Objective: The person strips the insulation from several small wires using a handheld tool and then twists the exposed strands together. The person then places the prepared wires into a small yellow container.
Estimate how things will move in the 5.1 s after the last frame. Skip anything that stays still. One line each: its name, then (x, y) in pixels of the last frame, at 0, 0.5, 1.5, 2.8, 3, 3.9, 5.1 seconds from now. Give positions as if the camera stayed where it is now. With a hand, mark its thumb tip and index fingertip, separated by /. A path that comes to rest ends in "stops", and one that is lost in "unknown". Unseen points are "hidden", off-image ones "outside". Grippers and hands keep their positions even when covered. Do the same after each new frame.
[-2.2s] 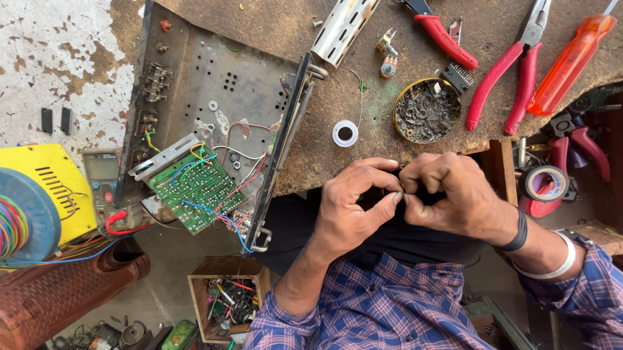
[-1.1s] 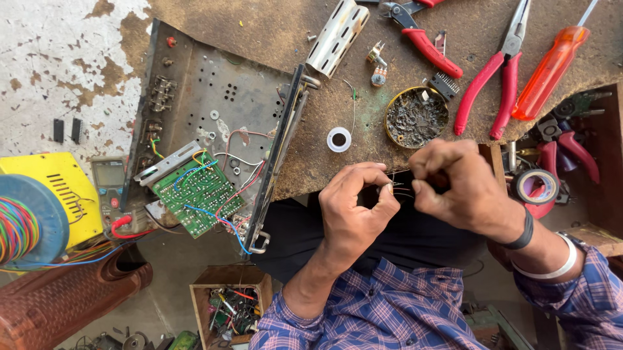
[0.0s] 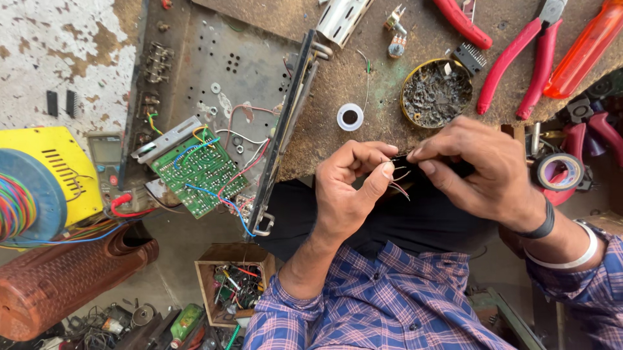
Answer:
bundle of thin coloured wires: (398, 177) (399, 180) (403, 182) (418, 174) (418, 173) (412, 175) (410, 174)
left hand: (388, 167)/(383, 162) (394, 176)/(388, 171) (399, 177)/(394, 167) (405, 175)/(405, 164) (407, 175)/(405, 163) (408, 179)/(406, 165) (408, 181)/(406, 168)
right hand: (421, 163)/(419, 153) (408, 171)/(412, 155) (414, 171)/(418, 159) (424, 160)/(428, 150) (425, 166)/(435, 151) (417, 176)/(420, 153) (416, 177)/(418, 157)

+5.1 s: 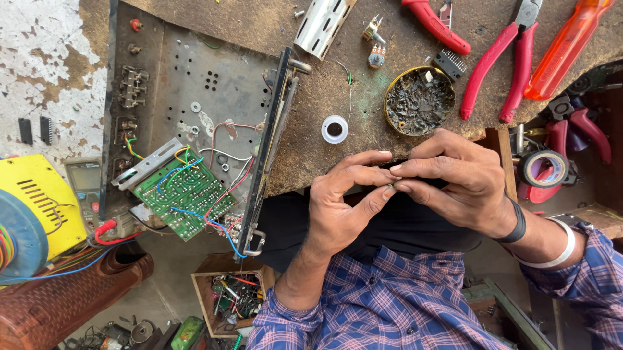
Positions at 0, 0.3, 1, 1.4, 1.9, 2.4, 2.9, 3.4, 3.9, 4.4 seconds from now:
left hand: (392, 190)/(389, 178) (392, 189)/(389, 177) (391, 190)/(389, 177) (387, 183)/(386, 175) (381, 182)/(383, 175) (374, 182)/(377, 179) (381, 184)/(381, 173) (385, 185)/(383, 173) (386, 186)/(384, 174) (381, 183)/(381, 175)
right hand: (400, 186)/(399, 167) (399, 185)/(398, 166) (401, 184)/(404, 176) (399, 180)/(404, 175) (412, 170)/(400, 143) (403, 181)/(401, 167) (396, 185)/(393, 167) (399, 182)/(398, 176) (401, 176)/(395, 172) (427, 164)/(404, 135)

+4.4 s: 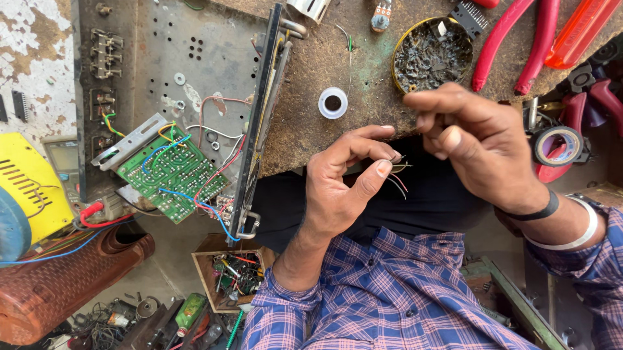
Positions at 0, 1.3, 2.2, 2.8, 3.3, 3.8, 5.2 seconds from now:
bundle of thin coloured wires: (397, 170) (382, 185) (373, 189) (375, 186) (368, 182) (373, 180) (377, 184)
left hand: (386, 163)/(386, 154) (384, 191)/(380, 179) (384, 190)/(378, 181) (387, 186)/(379, 178) (379, 183)/(373, 182) (377, 179)/(375, 179) (388, 183)/(377, 181)
right hand: (438, 143)/(414, 110) (400, 182)/(433, 165) (400, 186)/(432, 178) (387, 177)/(409, 182) (431, 142)/(466, 127) (399, 167)/(402, 161) (398, 173)/(399, 166)

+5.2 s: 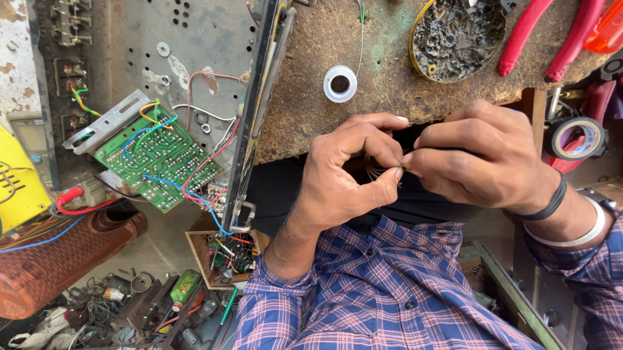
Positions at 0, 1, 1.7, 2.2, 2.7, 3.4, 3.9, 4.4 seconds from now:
bundle of thin coloured wires: (387, 173) (410, 176) (406, 176) (405, 176) (410, 167) (410, 168) (410, 170) (416, 165)
left hand: (399, 172)/(388, 170) (404, 176)/(396, 170) (408, 176)/(401, 164) (409, 176)/(401, 163) (409, 166)/(403, 156) (410, 166)/(404, 153) (410, 166)/(406, 153) (399, 167)/(409, 145)
right hand: (412, 161)/(414, 155) (425, 163)/(438, 142) (412, 164)/(419, 143) (408, 167)/(416, 142) (412, 157)/(425, 132) (413, 156)/(421, 133) (417, 162)/(421, 145) (431, 161)/(441, 143)

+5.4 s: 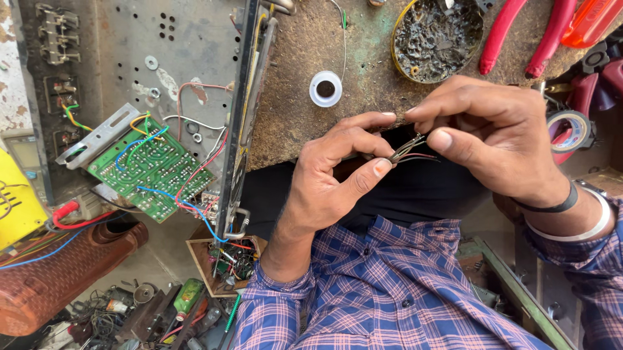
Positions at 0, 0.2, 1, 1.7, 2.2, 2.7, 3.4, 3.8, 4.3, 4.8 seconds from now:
bundle of thin coloured wires: (403, 153) (406, 153) (400, 149) (400, 143) (401, 142) (401, 142) (402, 139) (403, 139) (400, 140) (406, 143)
left hand: (385, 168)/(387, 153) (387, 168)/(388, 155) (389, 157)/(384, 143) (387, 152)/(381, 141) (385, 149)/(385, 134) (386, 149)/(386, 134) (388, 149)/(387, 135) (387, 149)/(387, 131) (388, 149)/(387, 134) (391, 155)/(387, 136)
right hand: (433, 134)/(418, 117) (426, 141)/(412, 131) (417, 140)/(410, 137) (416, 141)/(407, 130) (420, 137)/(418, 139) (422, 134)/(416, 131) (421, 133)/(412, 126) (430, 127)/(412, 124) (420, 137)/(414, 132) (423, 134)/(422, 134)

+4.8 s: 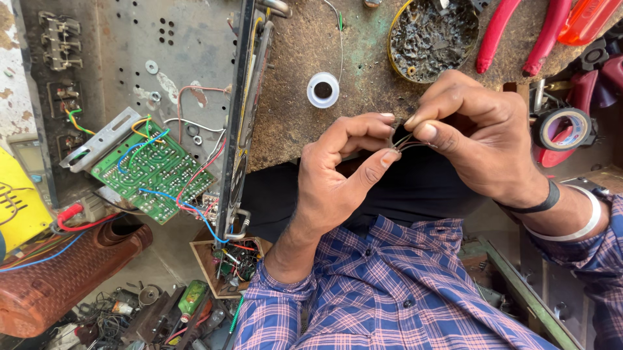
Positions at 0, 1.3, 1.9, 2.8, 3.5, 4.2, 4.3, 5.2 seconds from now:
bundle of thin coloured wires: (403, 143) (403, 140) (392, 143) (384, 163) (389, 132) (366, 124) (365, 123) (419, 153)
round yellow tin of flux: (433, 39) (433, 39) (433, 39) (433, 39) (418, 105) (411, 125) (409, 126) (416, 89)
left hand: (389, 154)/(385, 135) (394, 160)/(383, 139) (378, 150)/(371, 136) (368, 149)/(361, 141) (380, 139)/(370, 130) (358, 132)/(343, 122) (356, 134)/(341, 124) (406, 164)/(393, 154)
right hand: (420, 133)/(419, 133) (430, 135)/(429, 134) (412, 154)/(417, 131) (411, 116)/outside (401, 151)/(481, 57) (398, 162)/(468, 80) (395, 160)/(465, 74) (446, 151)/(422, 129)

